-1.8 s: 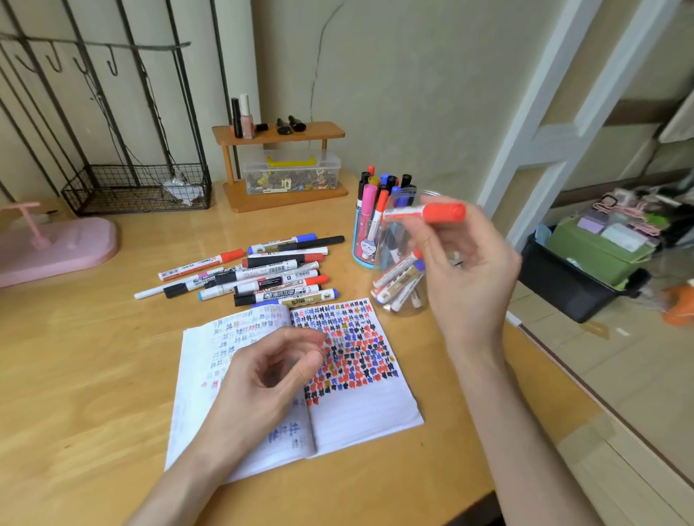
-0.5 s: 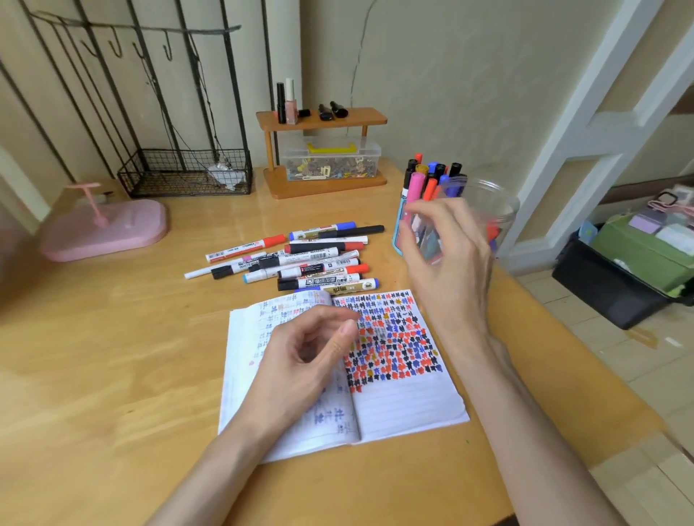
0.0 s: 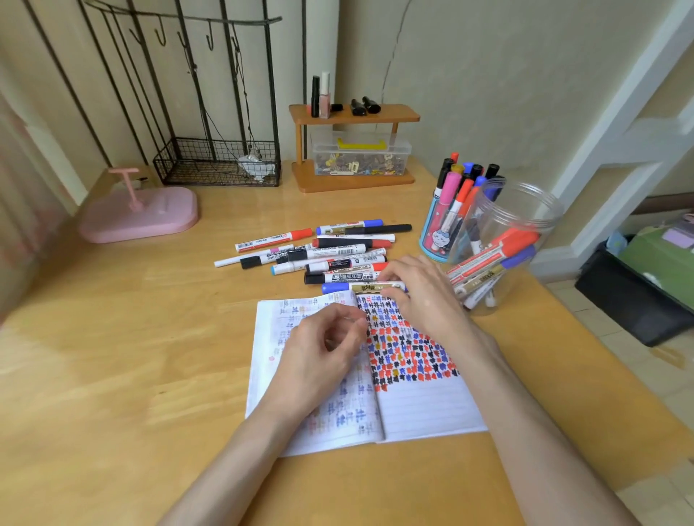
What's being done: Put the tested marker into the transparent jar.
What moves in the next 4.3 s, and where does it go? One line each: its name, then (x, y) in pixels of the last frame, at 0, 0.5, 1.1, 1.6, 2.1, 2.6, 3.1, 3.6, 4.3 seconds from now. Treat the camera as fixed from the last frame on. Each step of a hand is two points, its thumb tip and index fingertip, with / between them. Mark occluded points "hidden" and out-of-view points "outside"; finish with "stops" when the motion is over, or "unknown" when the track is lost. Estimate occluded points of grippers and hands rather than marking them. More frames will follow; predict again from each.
white and gold marker with blue cap: (363, 287) (397, 296) (412, 318) (419, 320) (418, 321) (413, 324) (417, 325) (427, 323) (427, 323)
left hand: (360, 322)/(367, 321) (361, 317)/(359, 290) (385, 336)/(381, 333) (385, 336)/(382, 354) (383, 342)/(374, 356) (394, 353)/(385, 333) (391, 343)/(376, 354) (391, 341)/(383, 326) (386, 337)/(387, 351)
right hand: (382, 287)/(382, 277) (424, 297)/(420, 288) (411, 305)/(403, 319) (408, 315)/(398, 331) (402, 312)/(400, 350) (398, 311)/(396, 356) (404, 312)/(394, 342) (412, 305)/(408, 339) (411, 308)/(403, 342)

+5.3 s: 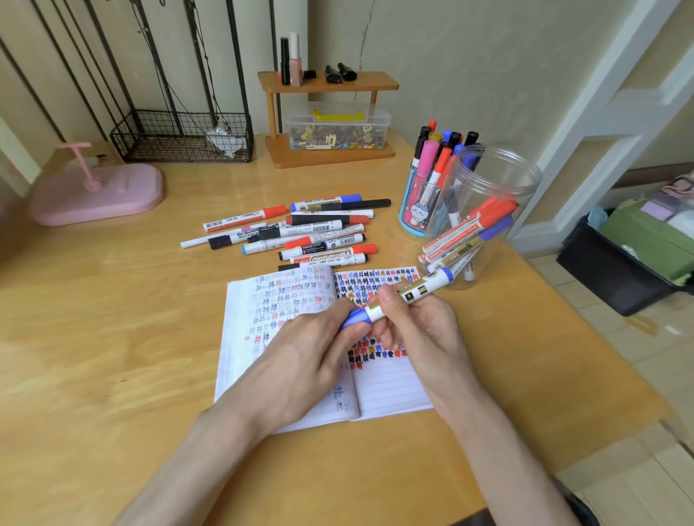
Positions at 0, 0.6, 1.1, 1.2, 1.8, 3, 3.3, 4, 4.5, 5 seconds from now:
left hand: (366, 324)/(347, 343) (359, 325)/(338, 337) (367, 328)/(354, 349) (369, 327)/(357, 351) (368, 328)/(349, 323) (365, 324)/(351, 325) (361, 323)/(344, 338) (360, 319)/(345, 341) (365, 331)/(353, 312) (364, 321)/(344, 339)
right hand: (383, 289)/(371, 318) (369, 287)/(375, 319) (376, 296)/(376, 319) (379, 298)/(375, 317) (375, 286)/(387, 323) (374, 286)/(386, 335) (373, 290)/(376, 330) (377, 292)/(374, 321) (369, 289)/(374, 324) (376, 288)/(378, 324)

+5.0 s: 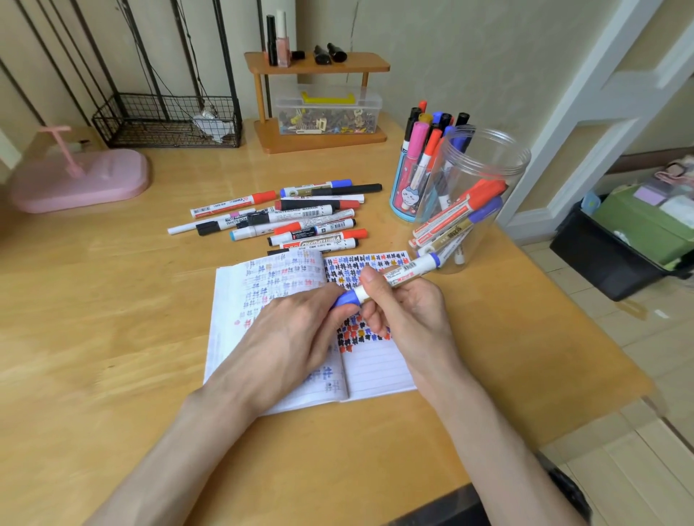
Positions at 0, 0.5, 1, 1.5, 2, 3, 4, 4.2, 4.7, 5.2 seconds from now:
white and gold marker with blue cap: (385, 282) (380, 281) (379, 283) (379, 287) (379, 287) (386, 280) (401, 284) (402, 285) (452, 264) (424, 268)
left hand: (352, 303)/(332, 322) (343, 300)/(340, 327) (341, 302)/(336, 335) (334, 301)/(329, 340) (331, 299)/(330, 342) (349, 299)/(330, 327) (367, 302)/(340, 318) (364, 306)/(339, 319) (329, 283)/(314, 302) (340, 307)/(332, 297)
right hand: (364, 270)/(366, 307) (361, 271)/(359, 297) (357, 275)/(355, 304) (355, 280)/(352, 300) (354, 281)/(353, 298) (366, 270)/(364, 299) (379, 277)/(387, 304) (381, 277)/(390, 305) (426, 257)/(429, 269) (389, 259)/(397, 288)

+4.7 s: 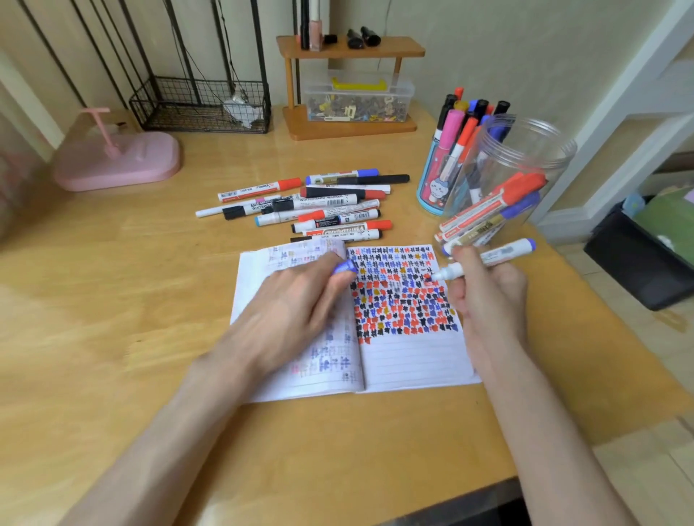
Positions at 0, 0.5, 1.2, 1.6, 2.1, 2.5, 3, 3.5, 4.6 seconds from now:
white and gold marker with blue cap: (480, 261) (452, 263) (432, 308) (428, 308) (424, 309) (428, 308) (454, 295) (454, 288) (404, 300)
left hand: (352, 273)/(335, 291) (361, 298)/(354, 288) (353, 300)/(348, 290) (351, 303)/(348, 291) (352, 303)/(347, 291) (352, 303)/(349, 290) (351, 287)/(349, 284) (332, 265)/(341, 277) (355, 298)/(357, 300)
right hand: (453, 253)/(456, 265) (415, 252)/(421, 282) (390, 306)/(401, 319) (386, 310)/(399, 322) (385, 314)/(395, 323) (388, 309)/(399, 321) (412, 283)/(420, 294) (446, 275)/(435, 275) (399, 300)/(398, 300)

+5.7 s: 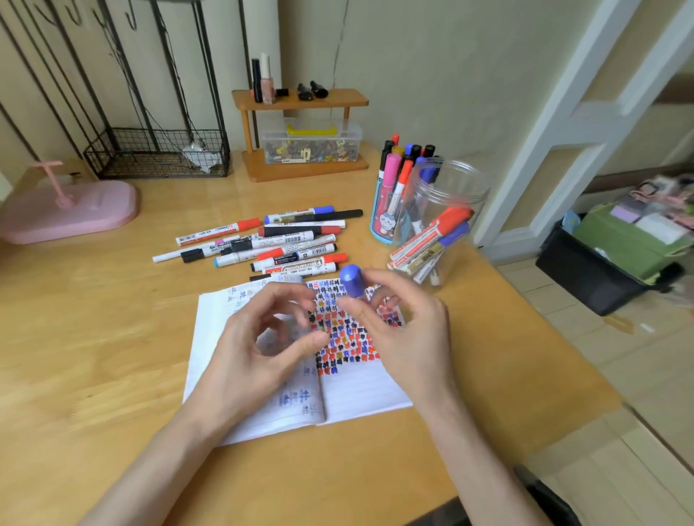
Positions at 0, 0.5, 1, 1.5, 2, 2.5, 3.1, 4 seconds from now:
white and gold marker with blue cap: (357, 290) (449, 155) (419, 227) stops
white marker with black cap: (294, 272) (294, 272) (294, 272) (294, 272) (295, 275) (325, 300) (362, 311) (390, 332)
left hand: (325, 333)/(315, 305) (327, 340)/(324, 326) (316, 337)/(324, 328) (309, 332)/(319, 325) (304, 329)/(309, 319) (286, 303)/(282, 282) (320, 327)/(323, 327) (314, 330)/(314, 319)
right hand: (343, 298)/(353, 281) (446, 142)/(499, 110) (458, 157)/(459, 190) (353, 238)/(352, 234) (315, 271)/(317, 260) (356, 298)/(353, 295) (335, 308)/(334, 341) (358, 336)/(371, 371)

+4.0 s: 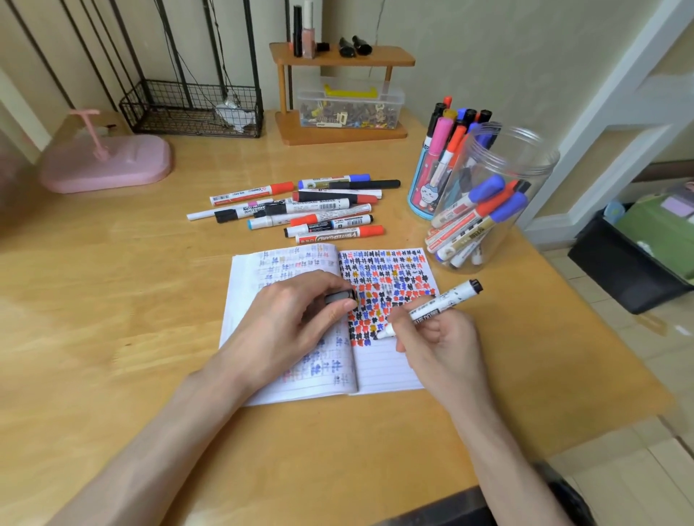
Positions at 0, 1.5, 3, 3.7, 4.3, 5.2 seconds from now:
white marker with black cap: (429, 309) (429, 312) (414, 293) (567, 329) outside outside
left hand: (352, 300)/(350, 289) (346, 305)/(348, 283) (362, 312)/(365, 300) (396, 345)/(406, 340) (576, 412)/(583, 403) (496, 355)/(514, 349)
right hand: (394, 310)/(407, 346) (397, 317)/(396, 328) (434, 303)/(458, 268) (554, 319)/(605, 293) outside outside

